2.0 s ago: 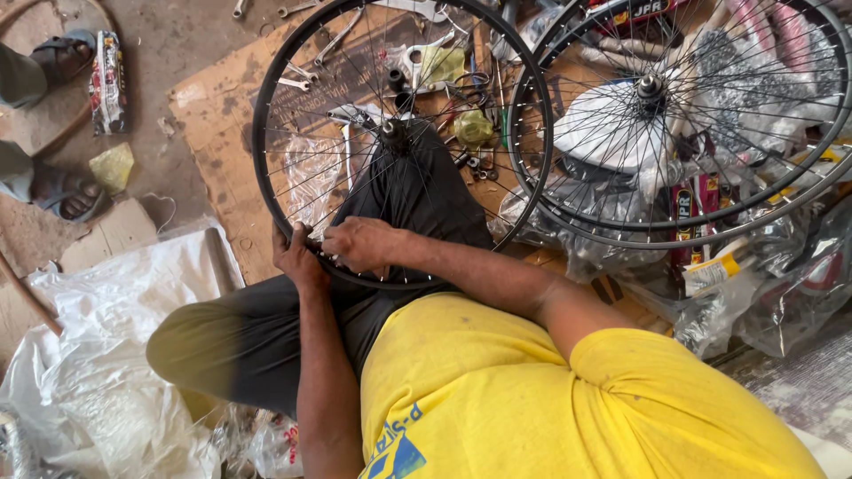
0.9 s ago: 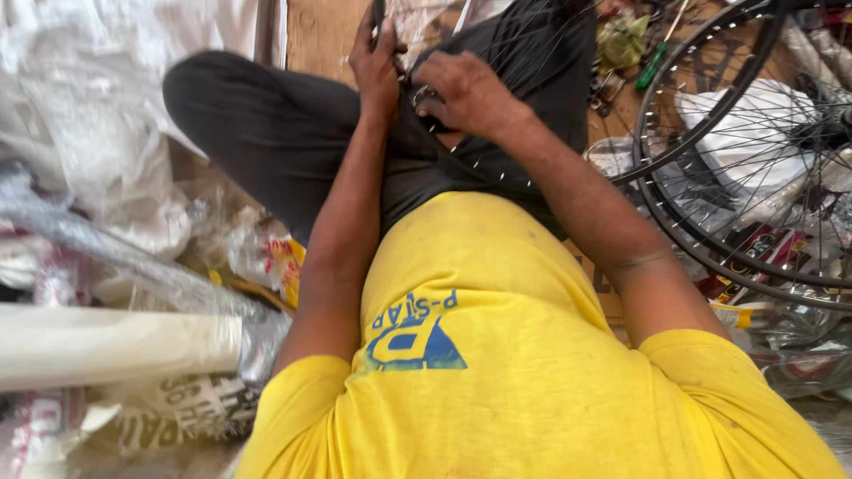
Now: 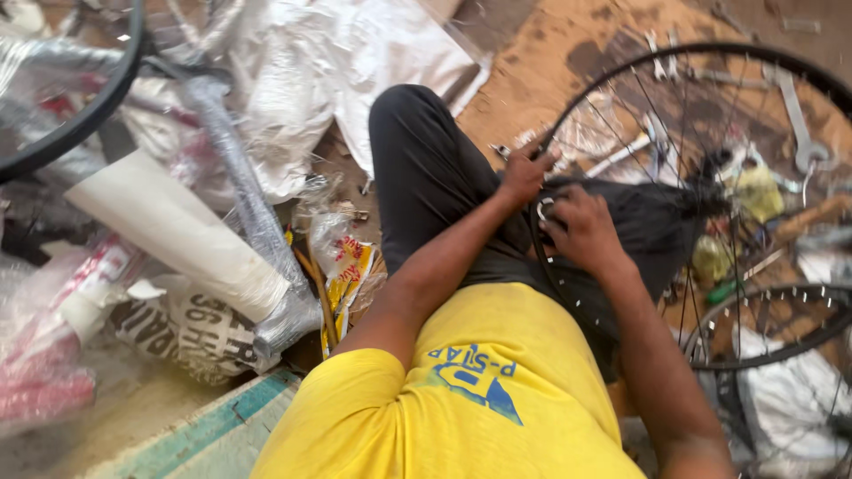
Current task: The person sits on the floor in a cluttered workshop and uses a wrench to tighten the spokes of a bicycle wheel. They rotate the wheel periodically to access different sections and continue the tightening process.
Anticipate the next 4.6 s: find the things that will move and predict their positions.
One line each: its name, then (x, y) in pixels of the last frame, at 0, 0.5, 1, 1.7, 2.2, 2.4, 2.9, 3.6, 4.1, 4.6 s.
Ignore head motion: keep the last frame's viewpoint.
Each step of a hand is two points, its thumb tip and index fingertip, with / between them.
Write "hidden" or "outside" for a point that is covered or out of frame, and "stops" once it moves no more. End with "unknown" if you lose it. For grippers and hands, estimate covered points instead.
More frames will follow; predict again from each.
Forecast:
black spoked bicycle wheel: (706, 202) (700, 189) (717, 196) (732, 173) (727, 184) (735, 179) (732, 190) (726, 183) (736, 177) (735, 169)
small round metal spoke wrench: (546, 210) (546, 208) (551, 231) (558, 225) (555, 224) (560, 219) (568, 176) (564, 170) (567, 182) (576, 181)
left hand: (554, 154)/(551, 135) (561, 151)/(554, 128) (560, 162)/(549, 135) (555, 161)/(540, 141) (558, 164)/(543, 145) (561, 163)/(549, 146) (566, 147)/(567, 147) (560, 149)/(560, 153) (569, 161)/(564, 158) (579, 159)/(573, 154)
right hand: (547, 226)/(553, 208) (543, 221)/(548, 198) (549, 231)/(552, 217) (558, 225)/(562, 216) (554, 227)/(556, 216) (562, 218)/(561, 210) (565, 174)/(568, 165) (564, 174)/(564, 165) (650, 237)/(665, 216) (636, 233)/(645, 218)

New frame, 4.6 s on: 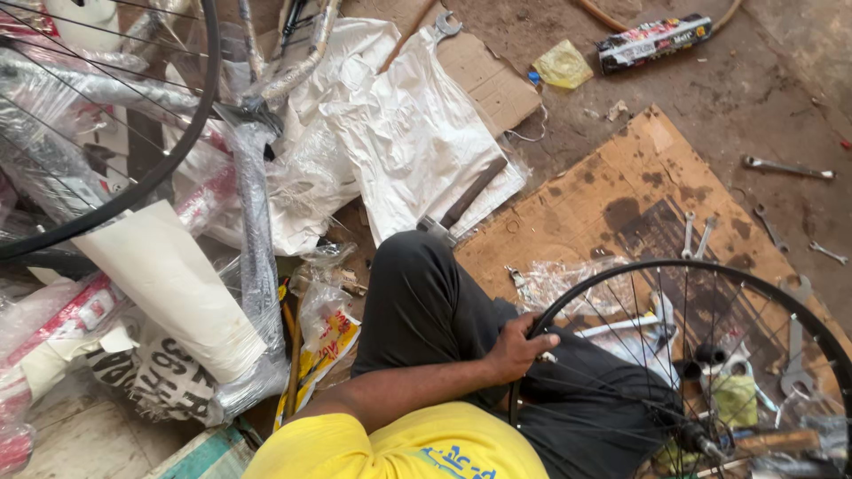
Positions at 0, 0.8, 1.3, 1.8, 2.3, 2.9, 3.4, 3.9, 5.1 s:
black spoked bicycle wheel: (686, 419) (682, 411) (692, 415) (663, 420) (661, 408) (657, 405) (659, 410) (659, 422) (666, 408)
small round metal spoke wrench: (547, 357) (545, 359) (557, 341) (542, 329) (547, 324) (549, 326) (541, 327) (542, 328) (565, 348)
left hand: (556, 339)/(553, 328) (556, 342)/(551, 336) (566, 323)/(560, 319) (557, 315)/(554, 311) (559, 306)/(553, 310) (557, 304)/(553, 310) (555, 295)/(556, 309) (555, 303)/(559, 309) (542, 284)/(547, 292)
right hand: (584, 427)/(597, 414) (590, 414)/(600, 403) (589, 442)/(600, 431) (594, 473)/(605, 460) outside (547, 340)/(561, 327) (535, 337)/(545, 329) (548, 332)/(557, 324) (560, 356)/(578, 355)

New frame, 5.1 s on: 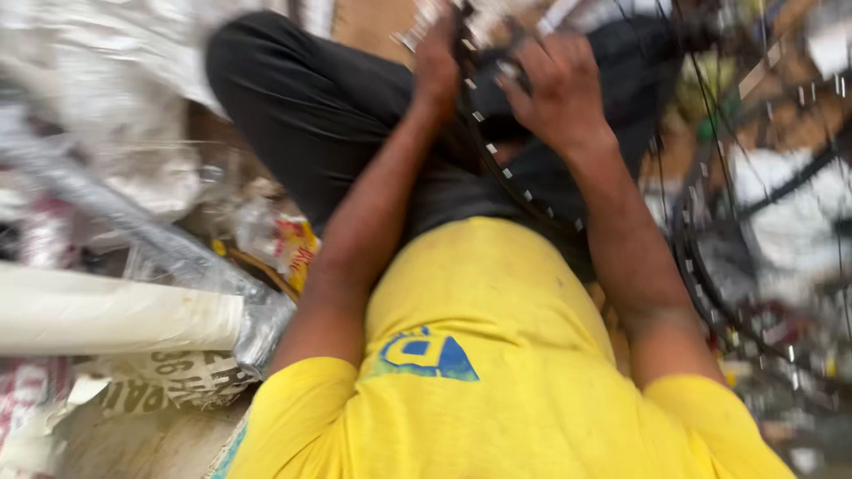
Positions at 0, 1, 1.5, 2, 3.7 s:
black spoked bicycle wheel: (659, 53) (642, 108) (640, 110) (638, 112) (651, 117)
small round metal spoke wrench: (506, 69) (504, 86) (502, 94) (493, 92) (524, 72)
left hand: (449, 27)/(464, 35) (470, 38)/(477, 51) unknown

